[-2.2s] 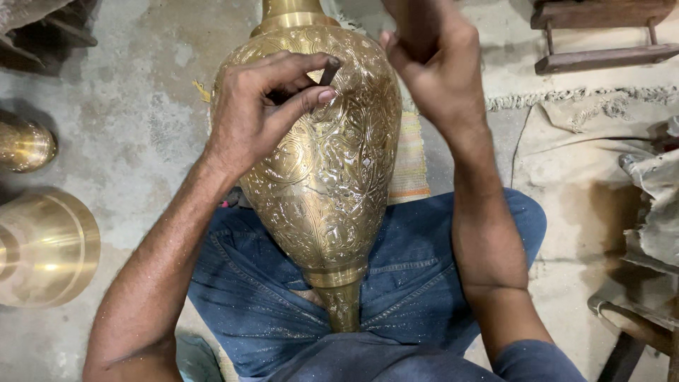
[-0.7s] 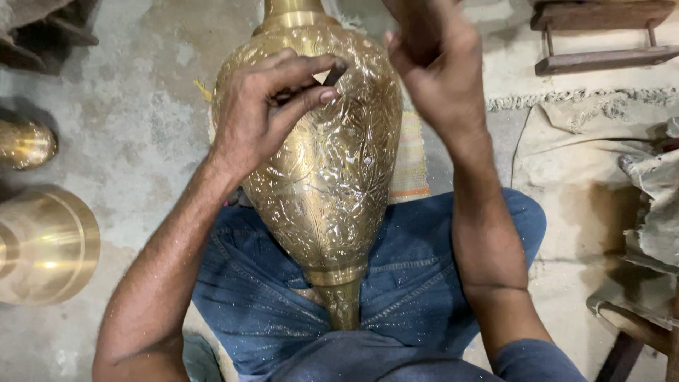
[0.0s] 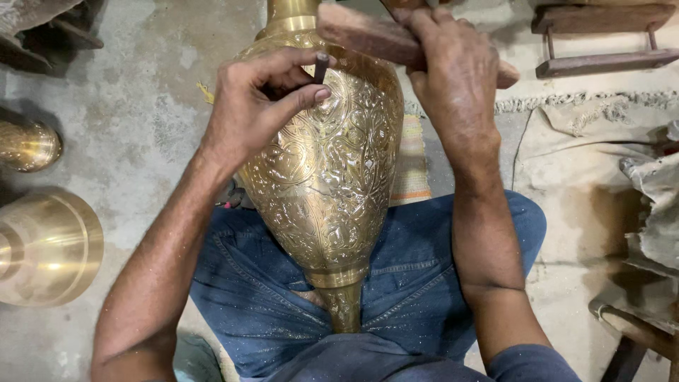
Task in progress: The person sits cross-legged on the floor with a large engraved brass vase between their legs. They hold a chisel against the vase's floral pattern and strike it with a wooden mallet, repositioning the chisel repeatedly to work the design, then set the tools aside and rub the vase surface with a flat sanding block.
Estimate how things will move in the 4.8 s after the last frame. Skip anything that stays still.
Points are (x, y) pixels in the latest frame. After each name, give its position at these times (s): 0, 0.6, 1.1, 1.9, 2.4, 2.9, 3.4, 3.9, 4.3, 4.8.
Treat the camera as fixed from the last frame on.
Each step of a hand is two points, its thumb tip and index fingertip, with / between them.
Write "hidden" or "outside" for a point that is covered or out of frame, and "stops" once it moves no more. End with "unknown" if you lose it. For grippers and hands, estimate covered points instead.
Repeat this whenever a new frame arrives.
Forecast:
wooden bar mallet: (398, 42) (390, 55) (391, 53) (387, 52) (391, 45) (391, 39) (404, 32) (411, 30) (423, 30) (386, 53)
right hand: (415, 57)/(415, 21) (405, 57)/(403, 38) (407, 41)/(407, 14) (408, 63)/(405, 34) (412, 53)/(414, 22) (409, 52)/(413, 31) (412, 58)/(408, 33) (414, 53)/(419, 19) (412, 55)/(410, 31) (412, 66)/(404, 41)

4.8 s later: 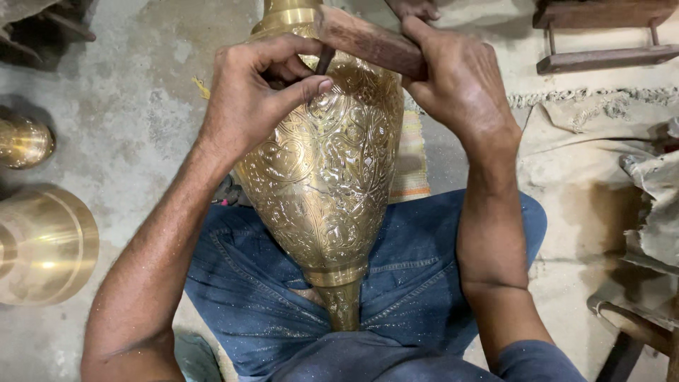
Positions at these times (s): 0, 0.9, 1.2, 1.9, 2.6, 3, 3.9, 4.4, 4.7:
wooden bar mallet: (386, 48) (437, 22) (424, 19) (417, 21) (446, 20) (395, 43) (441, 26) (444, 21) (440, 27)
right hand: (412, 62)/(404, 36) (420, 56)/(426, 34) (417, 39)/(421, 9) (429, 49)/(422, 1) (416, 29)/(431, 27) (416, 55)/(414, 27) (410, 35)/(412, 25) (403, 15)/(419, 25) (408, 40)/(414, 21)

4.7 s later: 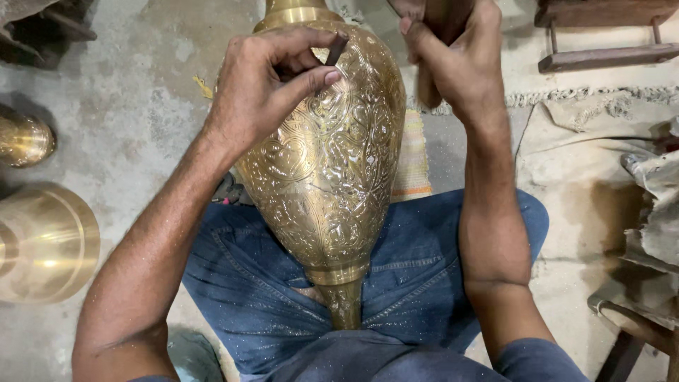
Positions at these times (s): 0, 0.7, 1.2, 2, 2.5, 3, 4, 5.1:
small dark metal chisel: (335, 51) (334, 54) (331, 57) (331, 52) (286, 41) (165, 134) hidden hidden
wooden bar mallet: (442, 25) (425, 24) (390, 40) (434, 23) (414, 21) (438, 88) hidden (429, 133)
flat grey sanding block: hidden hidden hidden hidden hidden hidden (252, 132) (314, 118)
left hand: (332, 78)/(331, 43) (331, 80)/(330, 48) (331, 75)/(330, 44) (330, 80)/(328, 45) (284, 60)/(274, 36) (163, 135)/(150, 130) (275, 151)/(229, 142) (305, 172)/(298, 140)
right hand: (410, 39)/(416, 19) (417, 30)/(421, 16) (412, 49)/(411, 7) (417, 38)/(411, 18) (416, 41)/(421, 11) (429, 98)/(435, 78) (371, 116)/(386, 48) (310, 173)/(319, 74)

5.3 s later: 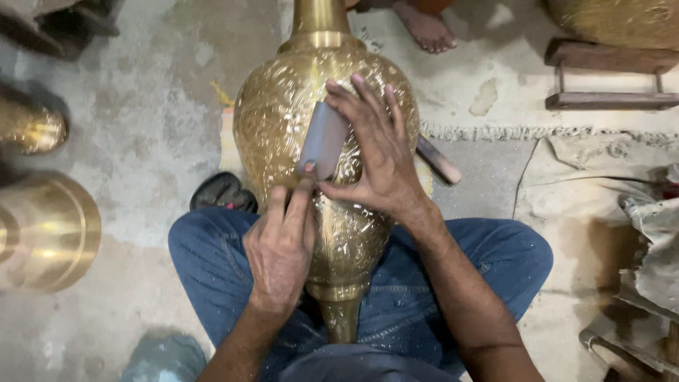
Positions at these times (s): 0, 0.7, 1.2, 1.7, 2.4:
left hand: (309, 195)/(309, 159) (313, 187)/(313, 150) (308, 184)/(304, 153) (313, 182)/(307, 153) (316, 180)/(311, 158)

